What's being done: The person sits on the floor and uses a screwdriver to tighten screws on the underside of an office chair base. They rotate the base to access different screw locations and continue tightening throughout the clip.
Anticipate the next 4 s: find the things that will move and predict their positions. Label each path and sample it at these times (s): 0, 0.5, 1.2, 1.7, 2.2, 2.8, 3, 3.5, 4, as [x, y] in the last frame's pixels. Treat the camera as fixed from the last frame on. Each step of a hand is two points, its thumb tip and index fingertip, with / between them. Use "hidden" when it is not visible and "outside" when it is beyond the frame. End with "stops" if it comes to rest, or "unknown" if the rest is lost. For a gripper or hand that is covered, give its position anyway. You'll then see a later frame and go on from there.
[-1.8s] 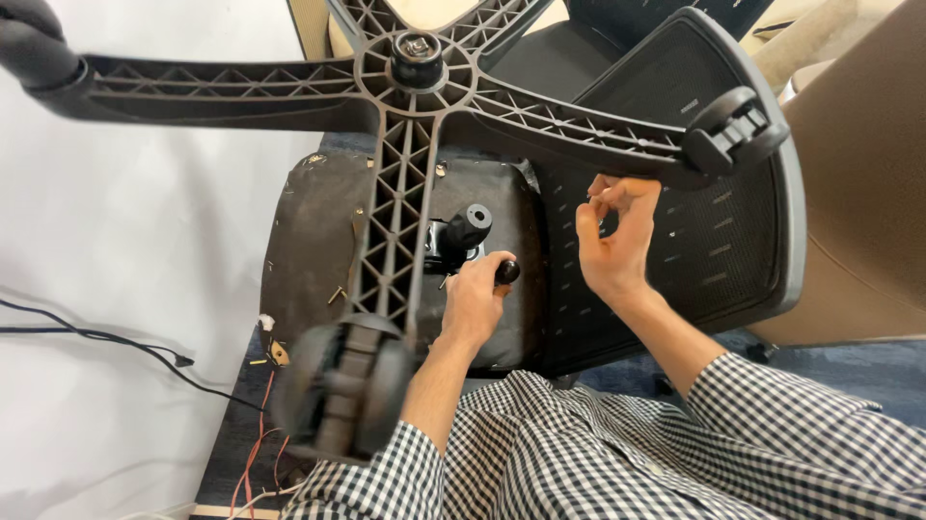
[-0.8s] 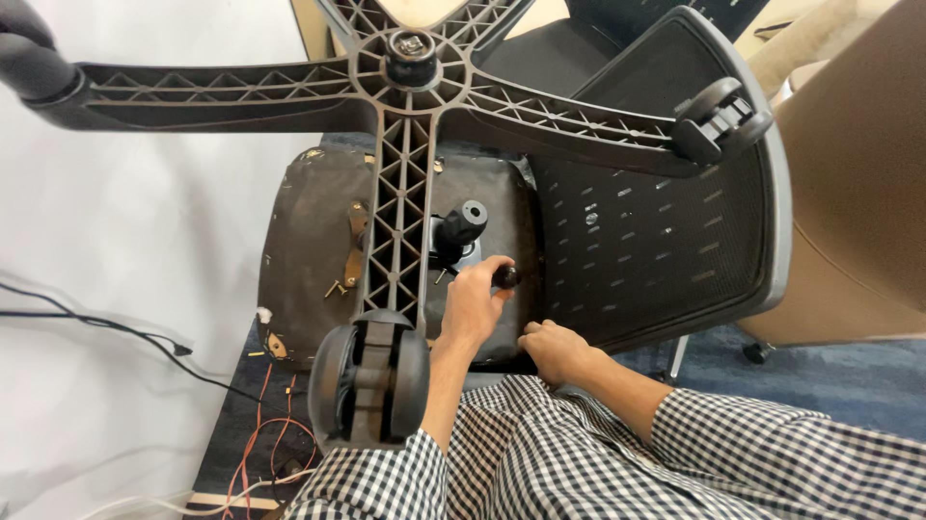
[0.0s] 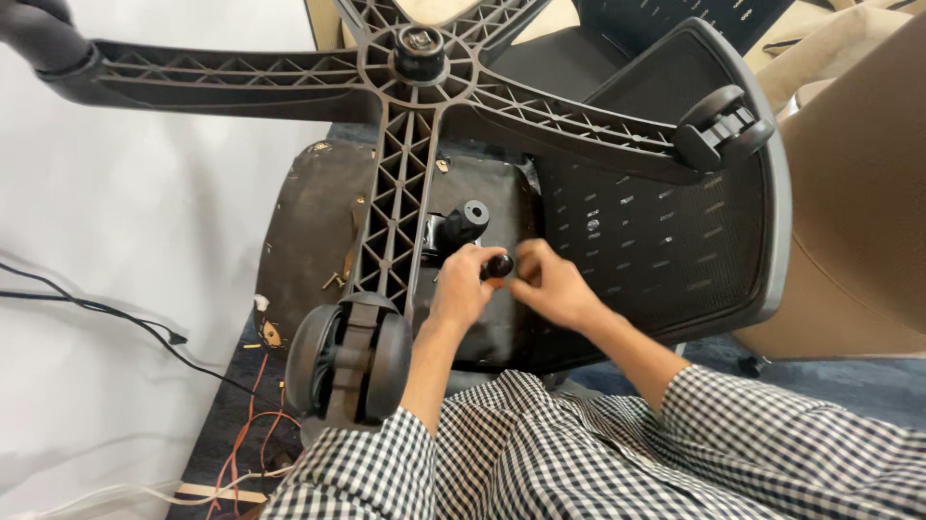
black-handled screwdriver: [498, 266] [504, 267] [506, 275] [501, 289] [498, 285] [512, 285] [513, 281] [508, 282] [502, 252]
left hand: [500, 283]/[500, 251] [507, 283]/[503, 253] [501, 290]/[498, 251] [494, 284]/[519, 292] [497, 291]/[507, 300] [499, 300]/[500, 280] [508, 301]/[504, 270] [506, 301]/[508, 271] [492, 270]/[493, 242]
right hand: [513, 289]/[520, 261] [507, 282]/[521, 261] [503, 290]/[514, 261] [503, 280]/[536, 297] [511, 283]/[512, 276] [510, 291]/[514, 279] [510, 288]/[517, 268] [502, 293]/[520, 273] [502, 268]/[500, 243]

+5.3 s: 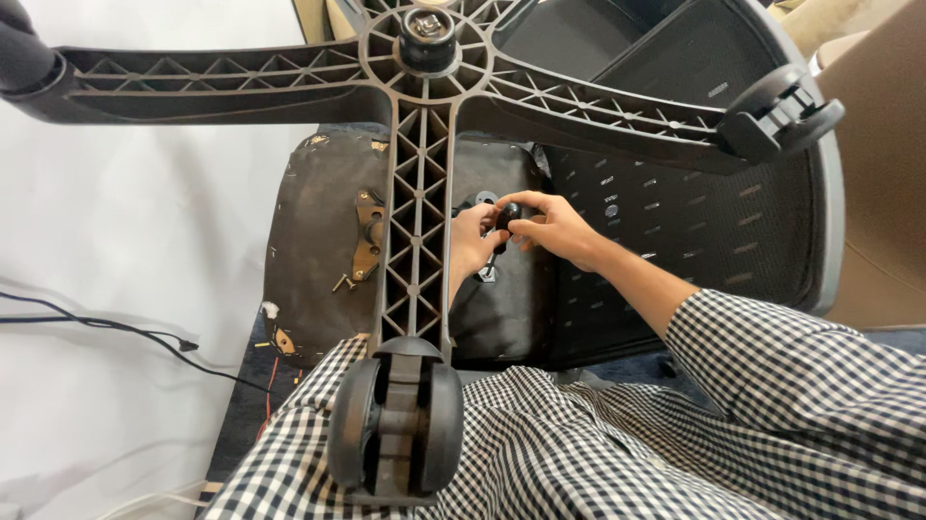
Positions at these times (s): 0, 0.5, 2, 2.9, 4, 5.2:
right hand: [510, 227]/[498, 208] [504, 229]/[495, 207] [493, 233]/[499, 213] [492, 239]/[496, 215] [494, 229]/[495, 210] [496, 230]/[493, 208]

